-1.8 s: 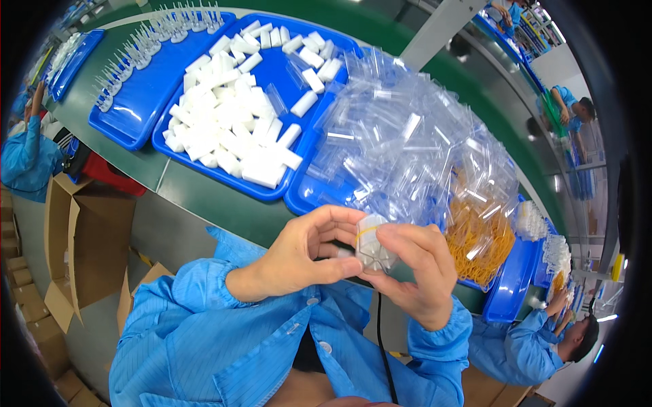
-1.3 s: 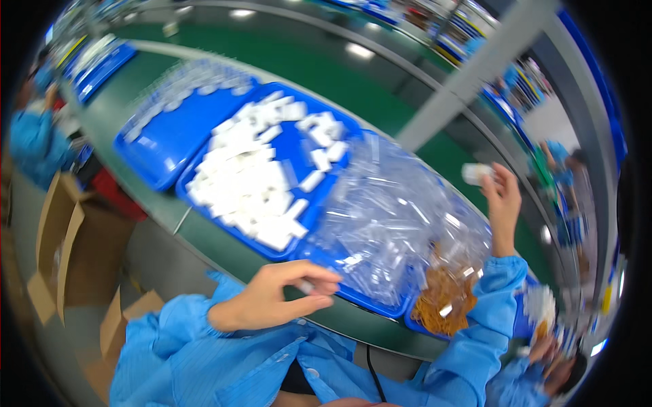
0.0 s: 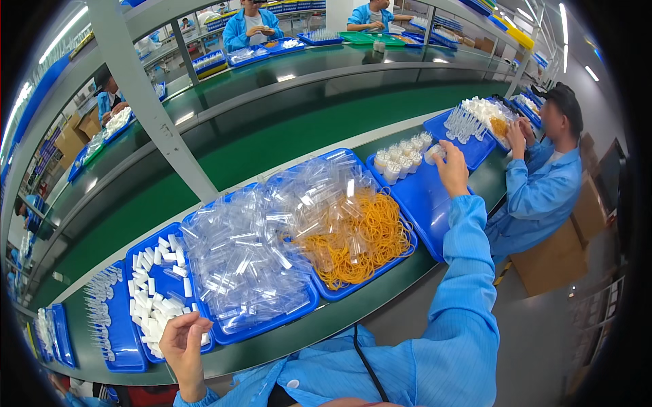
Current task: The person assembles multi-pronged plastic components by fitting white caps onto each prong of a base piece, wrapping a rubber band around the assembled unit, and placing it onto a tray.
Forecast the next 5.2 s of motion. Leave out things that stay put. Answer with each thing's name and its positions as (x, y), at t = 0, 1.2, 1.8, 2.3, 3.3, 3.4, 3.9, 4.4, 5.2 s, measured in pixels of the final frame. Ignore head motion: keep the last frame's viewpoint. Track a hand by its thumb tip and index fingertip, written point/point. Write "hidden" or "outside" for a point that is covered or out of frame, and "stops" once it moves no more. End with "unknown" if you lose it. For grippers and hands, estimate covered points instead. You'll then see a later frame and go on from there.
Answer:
clear pronged plastic base: hidden hidden hidden hidden (145, 335) (169, 343) (196, 342) (198, 347) (184, 346)
white plastic cap: hidden hidden hidden hidden (172, 267) (171, 275) (187, 305) (193, 334) (181, 330)
left hand: (198, 322)/(195, 312) (204, 311)/(201, 300) (208, 321)/(205, 309) (125, 330)/(121, 323) (150, 335)/(140, 329) (173, 345)/(161, 338) (199, 348)/(188, 341) (200, 351)/(187, 347) (187, 348)/(175, 346)
right hand: (437, 156)/(443, 142) (427, 164)/(430, 144) (445, 160)/(446, 148) (411, 137)/(405, 143) (180, 271)/(171, 263) (173, 278)/(164, 267) (181, 296)/(179, 290) (191, 319)/(177, 315) (188, 289)/(183, 285)

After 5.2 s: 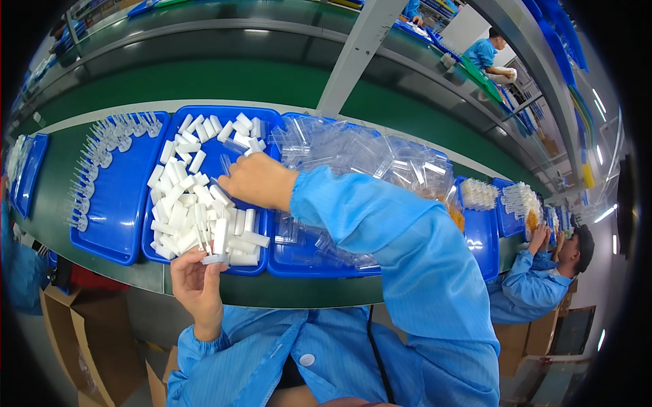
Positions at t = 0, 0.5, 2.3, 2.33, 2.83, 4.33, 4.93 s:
clear pronged plastic base: (214, 257) (261, 260) (225, 247) (224, 247) hidden (258, 245) (264, 244)
white plastic cap: (220, 236) (275, 245) hidden hidden hidden hidden hidden
white plastic cap: (219, 193) (266, 187) (226, 227) (226, 228) hidden hidden hidden
white plastic cap: hidden hidden (240, 180) (239, 185) hidden (247, 228) (261, 220)
left hand: (216, 262)/(200, 252) (262, 270)/(260, 260) (228, 255)/(219, 245) (228, 253)/(220, 243) (238, 234)/(221, 217) (258, 247)/(244, 241) (261, 253)/(248, 239)
right hand: (240, 188)/(236, 181) (273, 174)/(263, 166) (236, 178)/(227, 169) (232, 185)/(225, 175) (235, 253)/(225, 239) (264, 224)/(241, 213) (280, 225)/(276, 216)

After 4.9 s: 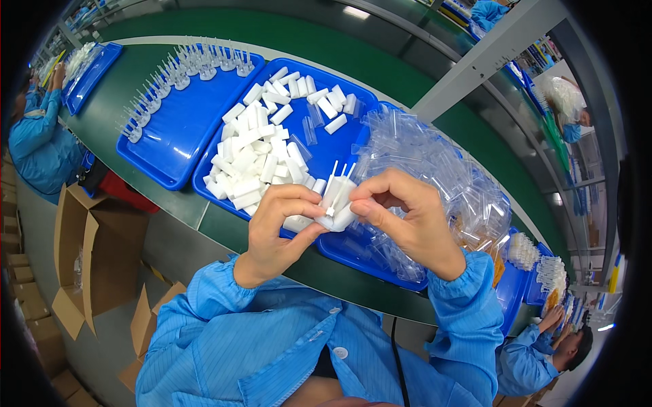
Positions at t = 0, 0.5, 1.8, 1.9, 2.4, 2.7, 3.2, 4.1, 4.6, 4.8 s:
clear pronged plastic base: (330, 219) (335, 225) (337, 221) (336, 222) (329, 215) (324, 212) (308, 212) (312, 214) stops
white plastic cap: (339, 194) (341, 197) (357, 185) (359, 181) (335, 191) (331, 187) (316, 189) (324, 195) hidden hidden
white plastic cap: (335, 124) (335, 124) (335, 124) (335, 124) (335, 124) (335, 124) (335, 124) (324, 123) (322, 179) (317, 196)
left hand: (321, 226)/(317, 208) (330, 232)/(331, 222) (330, 227)/(335, 220) (330, 226)/(335, 219) (321, 220)/(326, 210) (317, 215)/(312, 204) (301, 217)/(300, 207) (301, 223)/(311, 213) (310, 226)/(324, 215) (312, 223)/(315, 213)
right hand: (361, 206)/(359, 196) (364, 196)/(358, 166) (364, 181)/(357, 169) (367, 175)/(361, 164) (359, 197)/(347, 177) (342, 208)/(335, 188) (346, 128)/(334, 119) (331, 115)/(328, 106) (342, 172)/(335, 161) (334, 190)/(324, 176)

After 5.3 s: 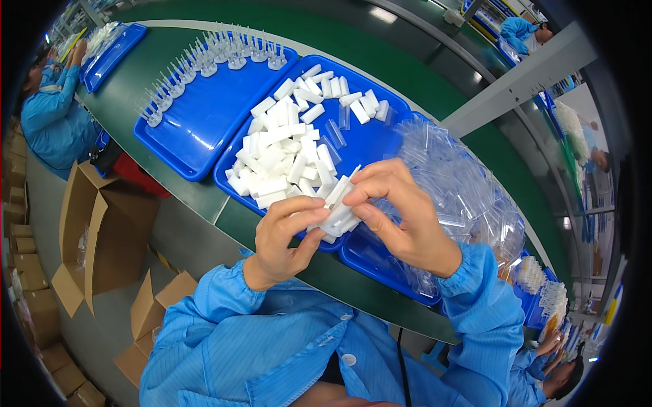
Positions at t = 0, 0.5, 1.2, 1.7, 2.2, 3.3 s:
clear pronged plastic base: (330, 226) (319, 210) (323, 206) (336, 218) (346, 228) (337, 230)
white plastic cap: hidden hidden hidden (368, 124) (369, 199) (339, 214)
left hand: (326, 226)/(325, 211) (311, 215)/(311, 205) (318, 214)/(318, 201) (323, 233)/(335, 228) (337, 241)/(358, 233) (337, 242)/(335, 201)
right hand: (359, 209)/(352, 197) (371, 101)/(367, 95) (369, 130)/(360, 118) (376, 116)/(376, 107) (389, 190)/(382, 176) (362, 225)/(351, 213)

